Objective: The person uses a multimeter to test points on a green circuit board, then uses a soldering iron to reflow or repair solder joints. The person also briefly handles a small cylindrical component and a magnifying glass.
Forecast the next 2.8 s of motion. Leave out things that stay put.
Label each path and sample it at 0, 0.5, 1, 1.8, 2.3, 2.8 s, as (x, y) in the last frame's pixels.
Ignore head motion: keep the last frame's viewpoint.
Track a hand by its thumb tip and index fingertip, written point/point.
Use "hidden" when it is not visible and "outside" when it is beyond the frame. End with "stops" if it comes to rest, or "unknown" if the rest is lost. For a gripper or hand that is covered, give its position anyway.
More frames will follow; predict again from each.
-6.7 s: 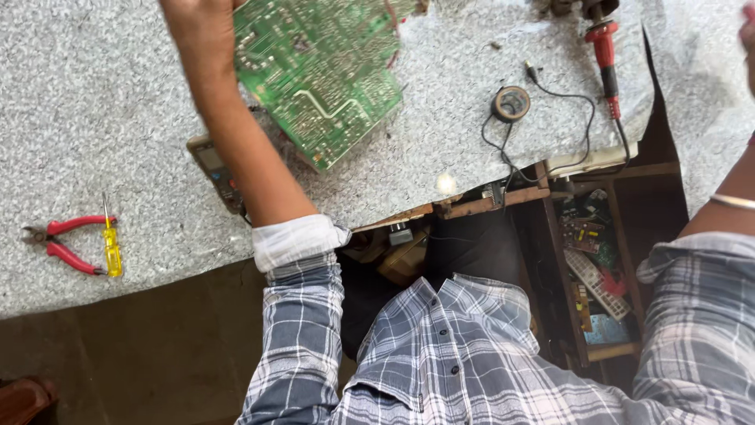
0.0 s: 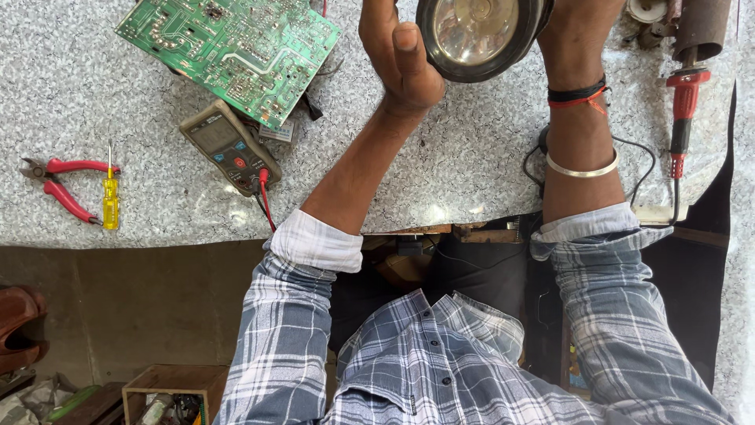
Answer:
large black flashlight: (484, 29) (473, 48) (394, 179) (323, 291) (410, 267) (525, 269)
thin black cable with plug: (643, 151) (643, 151) (643, 151) (643, 151) (643, 151) (699, 150)
left hand: (403, 40)/outside (491, 109)/(426, 9) (418, 231)/(347, 195) (378, 332)/(286, 301) (420, 310)/(364, 241) (545, 315)/(559, 354)

